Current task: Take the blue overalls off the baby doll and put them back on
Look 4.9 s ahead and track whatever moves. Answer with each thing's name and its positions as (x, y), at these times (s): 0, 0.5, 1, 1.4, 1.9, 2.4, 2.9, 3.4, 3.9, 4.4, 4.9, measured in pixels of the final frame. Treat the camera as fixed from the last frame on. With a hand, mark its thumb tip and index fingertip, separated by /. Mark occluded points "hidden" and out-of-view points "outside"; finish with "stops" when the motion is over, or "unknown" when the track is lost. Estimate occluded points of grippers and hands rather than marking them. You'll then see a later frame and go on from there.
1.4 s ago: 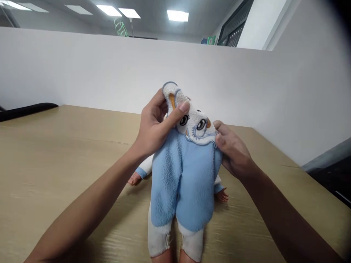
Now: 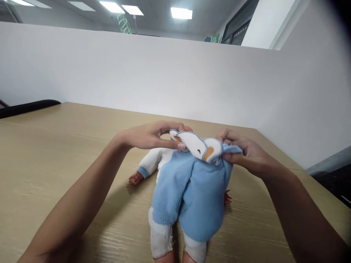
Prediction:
blue fleece overalls with elephant bib: (190, 179) (182, 184) (188, 190) (195, 191) (202, 188) (206, 207) (186, 262) (183, 216) (177, 258) (178, 247) (178, 218)
left hand: (184, 149)/(187, 145) (181, 157)/(186, 148) (172, 169)/(178, 162) (172, 184)/(180, 175) (185, 174)/(180, 167) (182, 214)/(186, 194) (173, 251)/(174, 233) (173, 208)/(176, 198) (164, 255)/(168, 236) (160, 235)/(164, 227) (155, 206)/(159, 198)
right hand: (220, 159)/(215, 150) (200, 180)/(187, 153) (195, 182)/(182, 162) (206, 200)/(184, 171) (221, 219)/(195, 195) (217, 230)/(206, 207) (194, 261)/(199, 262) (185, 211)/(192, 217) (179, 254)/(176, 247) (182, 248)/(170, 230) (182, 230)/(179, 222)

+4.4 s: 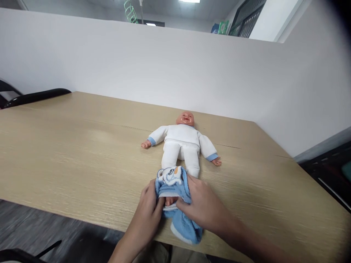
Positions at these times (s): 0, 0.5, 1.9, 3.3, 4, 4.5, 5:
blue fleece overalls with elephant bib: (178, 197) (178, 179) (196, 183) (194, 174) (196, 172) (198, 189) (193, 198)
left hand: (164, 190)/(167, 187) (161, 170)/(164, 167) (195, 174)/(198, 168) (187, 182)/(192, 176) (192, 185)/(199, 180) (194, 183)/(201, 177) (190, 198)/(194, 174)
right hand: (180, 197)/(172, 186) (181, 186)/(179, 180) (208, 166)/(200, 161) (212, 172)/(205, 181) (206, 180)/(198, 167) (197, 197)/(194, 199) (205, 210)/(205, 204)

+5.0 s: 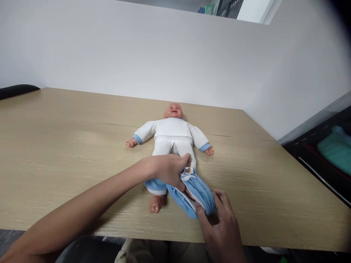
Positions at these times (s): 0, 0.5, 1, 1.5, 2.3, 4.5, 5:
blue fleece overalls with elephant bib: (186, 191) (190, 185) (186, 174) (179, 171) (177, 167) (176, 158) (176, 161)
left hand: (183, 192)/(187, 167) (186, 191)/(193, 165) (183, 183)/(182, 170) (171, 157)/(171, 149) (164, 139)/(159, 142) (155, 139)/(159, 138) (157, 132)/(161, 134)
right hand: (200, 202)/(199, 195) (196, 197)/(199, 184) (201, 188)/(200, 167) (199, 154)/(194, 151) (191, 146)/(190, 148) unknown

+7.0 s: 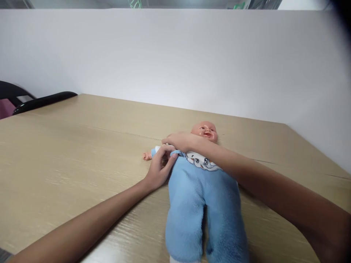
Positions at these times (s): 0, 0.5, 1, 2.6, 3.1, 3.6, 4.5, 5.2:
left hand: (177, 153)/(177, 154) (173, 165)/(176, 161) (168, 145)/(168, 149) unknown
right hand: (172, 150)/(168, 150) (188, 144)/(175, 138) (181, 145)/(181, 143) (204, 142)/(206, 145) (208, 144)/(214, 146) (252, 190)/(253, 173) (238, 166)/(230, 163) unknown

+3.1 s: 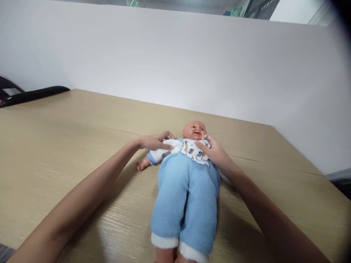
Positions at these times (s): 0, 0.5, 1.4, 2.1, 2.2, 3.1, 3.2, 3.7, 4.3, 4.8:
left hand: (173, 150)/(175, 141) (194, 146)/(198, 143) (226, 162)/(226, 161) (217, 153)/(211, 154) (217, 152)/(211, 153) (204, 145)/(208, 142) (206, 146)/(209, 143) (211, 148)/(210, 148) (202, 150)/(199, 146) (170, 157)/(164, 164)
right hand: (195, 141)/(202, 143) (234, 183)/(235, 169) (221, 162)/(215, 159) unknown

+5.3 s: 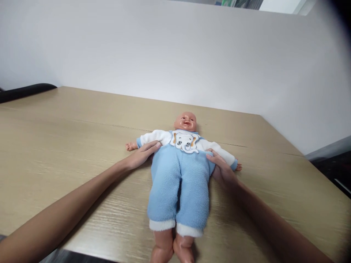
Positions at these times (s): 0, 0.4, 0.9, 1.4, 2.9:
blue fleece overalls with elephant bib: (181, 178) (180, 177) (181, 176) (181, 176) (165, 177)
left hand: (161, 143)/(161, 152) (166, 146)/(166, 140) (164, 144)/(160, 147) (163, 140)/(166, 140) unknown
right hand: (206, 153)/(205, 158) (205, 153)/(206, 150) (205, 154)/(205, 153) (224, 165)/(225, 151) (189, 151)/(185, 149)

